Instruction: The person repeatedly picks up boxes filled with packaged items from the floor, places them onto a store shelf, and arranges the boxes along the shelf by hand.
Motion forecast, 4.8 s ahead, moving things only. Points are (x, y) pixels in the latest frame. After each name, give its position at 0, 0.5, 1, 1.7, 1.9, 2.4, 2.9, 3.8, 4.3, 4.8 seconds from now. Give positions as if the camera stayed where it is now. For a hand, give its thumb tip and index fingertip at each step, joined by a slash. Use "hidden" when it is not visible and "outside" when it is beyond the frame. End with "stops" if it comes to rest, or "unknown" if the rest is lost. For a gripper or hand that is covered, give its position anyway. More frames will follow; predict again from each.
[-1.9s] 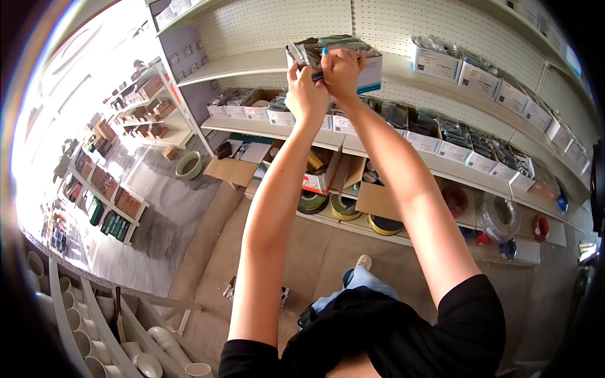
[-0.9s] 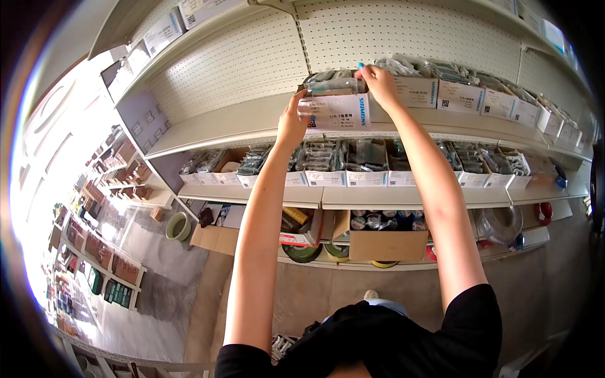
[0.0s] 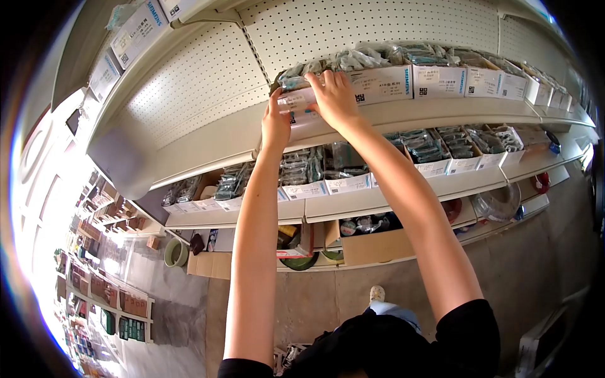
white Siemens box of packets (first): (310, 100) (311, 91) (310, 86) (313, 85) stops
white Siemens box of packets (second): hidden hidden hidden hidden hidden (291, 362) (291, 362) (297, 357) (294, 360) (277, 364)
left hand: (286, 115)/(279, 90) (289, 107)/(282, 84) (290, 106)/(276, 82) (304, 124)/(275, 106) (309, 170)/(293, 145) (258, 316)/(243, 308) (304, 370)/(301, 371) (297, 372)/(296, 371) (290, 375)/(294, 374) (266, 374)/(263, 370)
right hand: (311, 103)/(308, 74) (314, 94)/(314, 70) (313, 95)/(310, 68) (310, 107)/(289, 96) (310, 117)/(295, 103) (243, 306)/(233, 302) (295, 358)/(290, 358) (301, 345)/(297, 344) (295, 344)/(295, 344) (272, 347)/(272, 349)

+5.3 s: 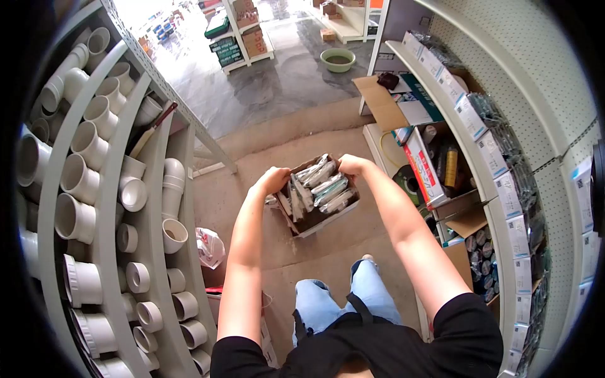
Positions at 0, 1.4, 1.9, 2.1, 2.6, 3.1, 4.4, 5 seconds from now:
white Siemens box of packets (second): (317, 195) (495, 76) (557, 111) (563, 119) (560, 122) (562, 122) (563, 120) (566, 119)
left hand: (289, 178)/(290, 176) (472, 37)/(464, 45) (554, 78)/(546, 81) (563, 90)/(554, 93) (558, 92)/(549, 96) (563, 93)/(559, 89) (561, 110)/(560, 90) (570, 106)/(574, 86)
right hand: (339, 172)/(334, 175) (527, 109)/(540, 87) (578, 137)/(585, 127) (581, 144)/(587, 135) (575, 141)/(584, 141) (580, 132)/(581, 141) (578, 126)/(581, 135) (580, 138)/(588, 139)

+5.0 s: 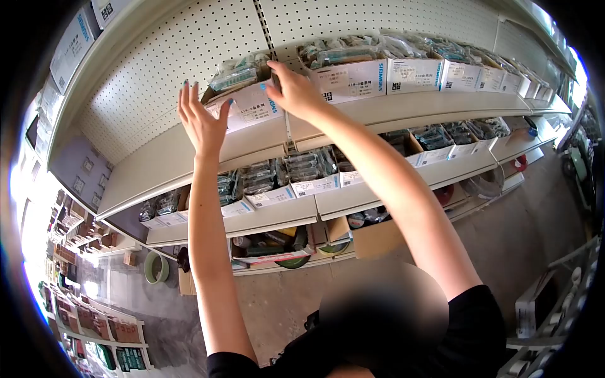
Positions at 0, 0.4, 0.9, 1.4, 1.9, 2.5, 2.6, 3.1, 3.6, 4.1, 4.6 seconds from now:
white Siemens box of packets (first): (344, 73) (342, 74) (328, 78) (332, 73) (325, 77) (334, 76) stops
white Siemens box of crumpled clear bags: (412, 67) (412, 67) (412, 67) (412, 67) (412, 67) (404, 65) (403, 65) (397, 68) (386, 69) stops
left hand: (224, 99)/(199, 84) (332, 78)/(321, 60) (320, 75)/(303, 65) (320, 72)/(310, 62) (379, 71)/(378, 57) (421, 71)/(417, 57) (419, 69)/(414, 57) (413, 67)/(406, 55) (460, 62)/(461, 57) (461, 66)/(458, 60) (456, 63)/(455, 59)
right hand: (267, 90)/(273, 66) (356, 56)/(358, 45) (334, 74)/(335, 52) (388, 58)/(392, 45) (415, 80)/(429, 52) (416, 82)/(432, 56) (415, 83)/(431, 56) (412, 83)/(424, 54) (468, 68)/(474, 58) (468, 71)/(472, 61) (465, 75)/(469, 60)

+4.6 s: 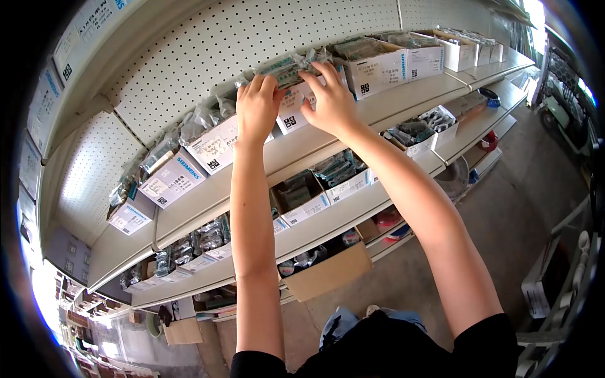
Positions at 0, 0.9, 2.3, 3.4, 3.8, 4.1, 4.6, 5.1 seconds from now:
white Siemens box of teal packets: (301, 94) (285, 98) (301, 92) stops
left hand: (283, 91)/(274, 90) (288, 95)/(278, 86) (382, 68)/(373, 57) (383, 71)/(370, 58) (383, 71)/(370, 60) (383, 70)/(371, 58) (385, 62)/(378, 49) (378, 61)/(378, 51)
right hand: (306, 99)/(303, 75) (315, 93)/(301, 76) (391, 64)/(395, 52) (410, 54)/(413, 49) (411, 55)/(413, 49) (410, 56)/(413, 49) (412, 57)/(412, 46) (416, 55)/(415, 46)

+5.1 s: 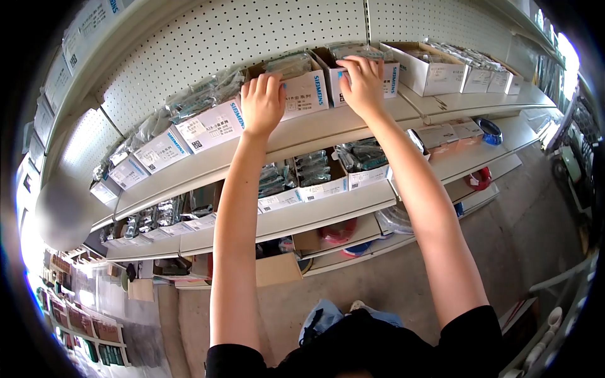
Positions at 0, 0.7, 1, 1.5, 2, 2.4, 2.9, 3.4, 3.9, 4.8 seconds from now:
empty-looking white cardboard box: (513, 82) (513, 82) (513, 82) (513, 82) (513, 82) (513, 82) (521, 81) (524, 81) stops
left hand: (281, 86)/(279, 76) (340, 99)/(343, 86) (418, 119)/(424, 105) (501, 143)/(503, 129) (519, 120)/(521, 109) (513, 88)/(517, 71) (511, 78)/(513, 74) (519, 85)/(522, 77) (512, 73)/(513, 68) (503, 77)/(501, 63)
right hand: (343, 75)/(341, 64) (389, 102)/(389, 81) (444, 126)/(446, 108) (516, 160)/(517, 147) (529, 147)/(529, 137) (524, 107)/(526, 95) (516, 78)/(516, 73) (522, 80)/(522, 77) (515, 71)/(516, 65) (513, 71)/(513, 70)

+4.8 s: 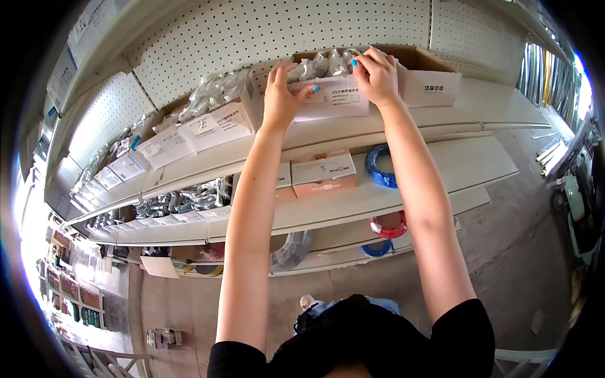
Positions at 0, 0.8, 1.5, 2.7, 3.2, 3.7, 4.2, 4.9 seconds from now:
white box heaped with clear packets: (216, 116) (216, 116) (216, 116) (242, 104) (256, 101) (266, 96) stops
white box of bagged white parts: (328, 89) (346, 86) (355, 84) stops
left hand: (311, 88)/(292, 64) (329, 92)/(315, 65) (310, 85)/(301, 58) (249, 110)/(232, 97) (264, 107)/(245, 93) (277, 103)/(257, 90) (244, 107)/(230, 92) (153, 145)/(139, 135)
right hand: (355, 65)/(355, 63) (341, 62)/(347, 65) (320, 61)/(319, 52) (270, 86)/(265, 86) (280, 82)/(281, 83) (294, 82)/(297, 79) (282, 98)/(268, 89) (172, 142)/(164, 129)

